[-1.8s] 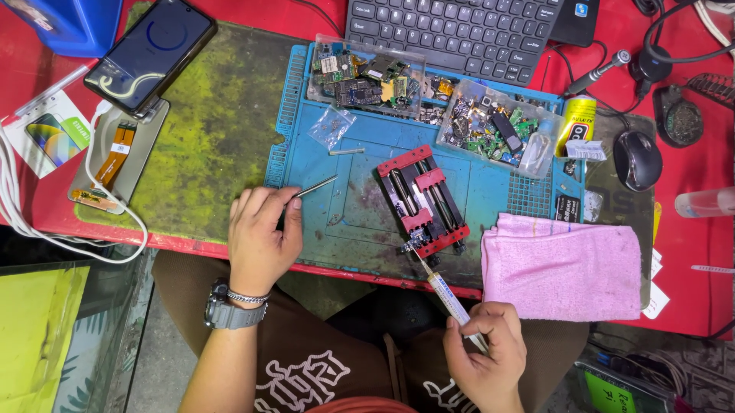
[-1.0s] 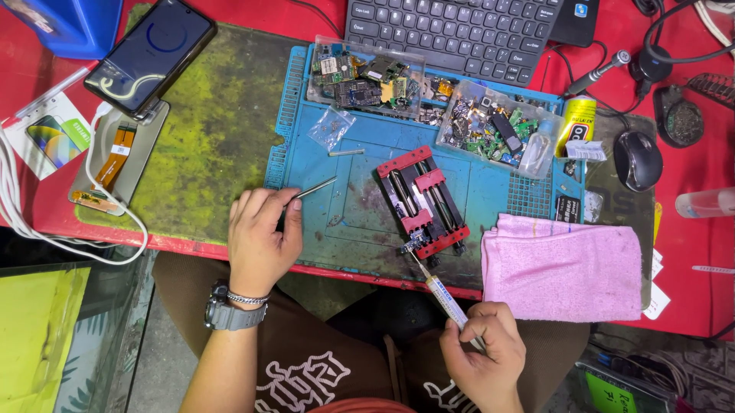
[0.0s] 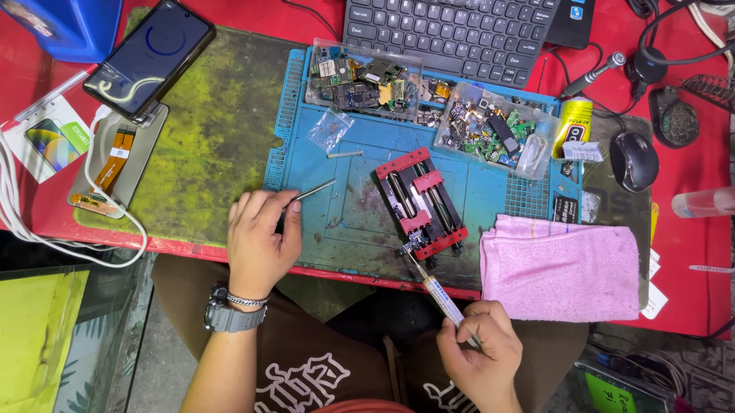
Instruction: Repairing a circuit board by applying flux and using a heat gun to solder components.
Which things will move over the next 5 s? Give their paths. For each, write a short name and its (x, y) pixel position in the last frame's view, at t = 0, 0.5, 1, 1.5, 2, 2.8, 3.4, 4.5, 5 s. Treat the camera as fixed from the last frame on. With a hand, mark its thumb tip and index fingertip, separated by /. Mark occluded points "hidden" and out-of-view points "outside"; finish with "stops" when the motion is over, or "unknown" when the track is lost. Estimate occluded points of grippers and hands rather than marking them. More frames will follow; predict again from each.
right hand: (448, 319)/(461, 343) (448, 319)/(459, 343) (448, 319)/(460, 343) (449, 319)/(460, 342) (450, 318)/(460, 342) (455, 318)/(466, 340) (458, 311)/(470, 331) stops

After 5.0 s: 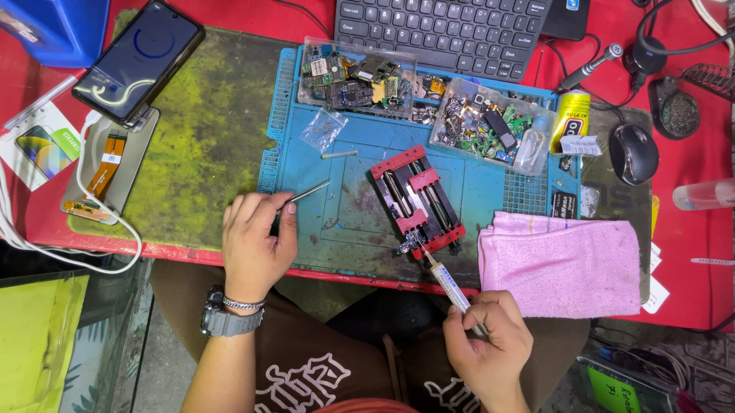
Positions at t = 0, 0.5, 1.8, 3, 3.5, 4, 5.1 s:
white flux syringe: (450, 289) (452, 288) (453, 289) (465, 285) (482, 284) (476, 291) (459, 290)
right hand: (455, 307)/(465, 330) (457, 306)/(466, 328) (458, 306)/(466, 329) (473, 298)/(481, 303) (488, 292)/(504, 298) (480, 301)/(498, 319) (462, 304)/(482, 326)

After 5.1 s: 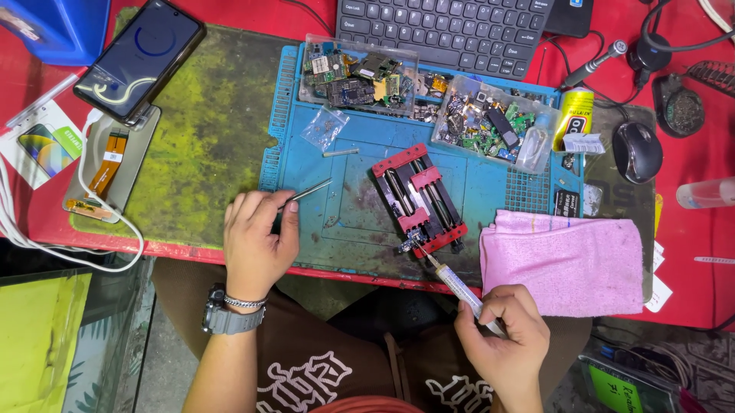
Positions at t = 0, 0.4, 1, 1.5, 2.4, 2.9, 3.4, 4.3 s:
white flux syringe: (461, 289) (461, 290) (466, 293) (465, 294) (464, 294) (463, 295) (464, 293) (477, 291)
right hand: (464, 303)/(483, 325) (464, 302)/(484, 324) (470, 304)/(488, 327) (470, 307)/(491, 330) (469, 305)/(489, 330) (469, 306)/(491, 329) (468, 305)/(489, 327) (482, 300)/(498, 322)

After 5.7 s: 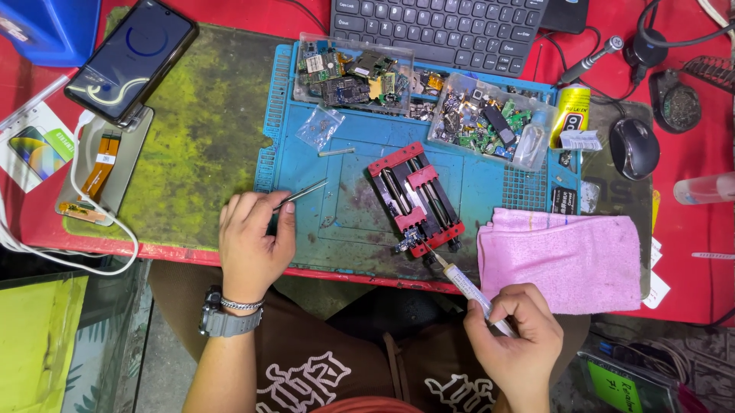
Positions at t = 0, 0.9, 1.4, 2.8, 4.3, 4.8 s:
white flux syringe: (471, 291) (513, 286) (463, 292) (581, 265) (585, 236) (585, 236)
metal tweezers: (299, 195) (296, 196) (297, 194) (299, 195) (316, 192) (302, 171)
left hand: (287, 206)/(289, 194) (287, 207)/(287, 195) (287, 206)/(287, 195) (288, 208)/(289, 195) (308, 202)/(310, 190) (292, 187)/(295, 172)
right hand: (473, 300)/(491, 324) (512, 304)/(531, 315) (466, 301)/(481, 319) (564, 278)/(585, 283) unknown

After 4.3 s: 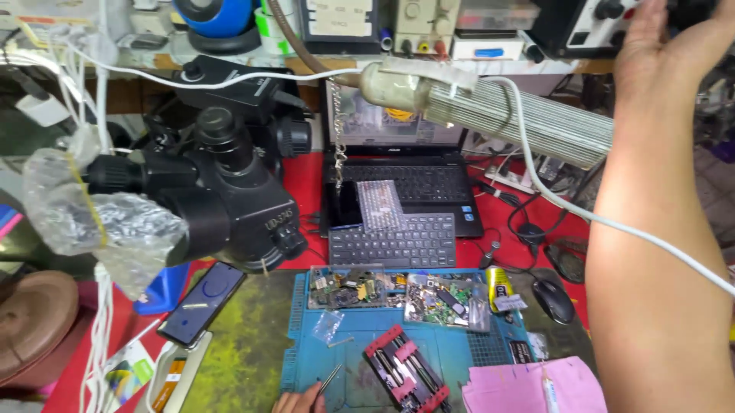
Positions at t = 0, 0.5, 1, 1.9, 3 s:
metal tweezers: (326, 384) (314, 366) (280, 387) hidden hidden
left hand: (320, 395)/(320, 383) (307, 382)/(309, 368) (274, 403)/(275, 391) outside outside

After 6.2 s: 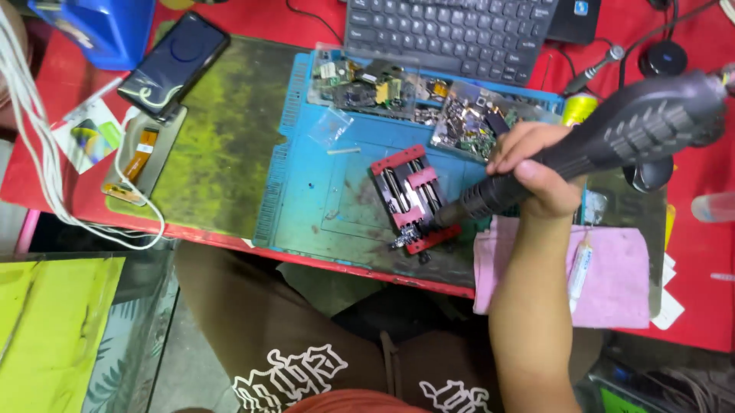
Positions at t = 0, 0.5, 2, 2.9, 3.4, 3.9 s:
metal tweezers: hidden (333, 277) (343, 246) stops
black heat gun: (574, 155) (533, 173) (499, 187) (495, 190) (500, 187) (502, 186)
right hand: (519, 170)/(504, 170) (471, 190)/(463, 186) (430, 202)/(434, 207) stops

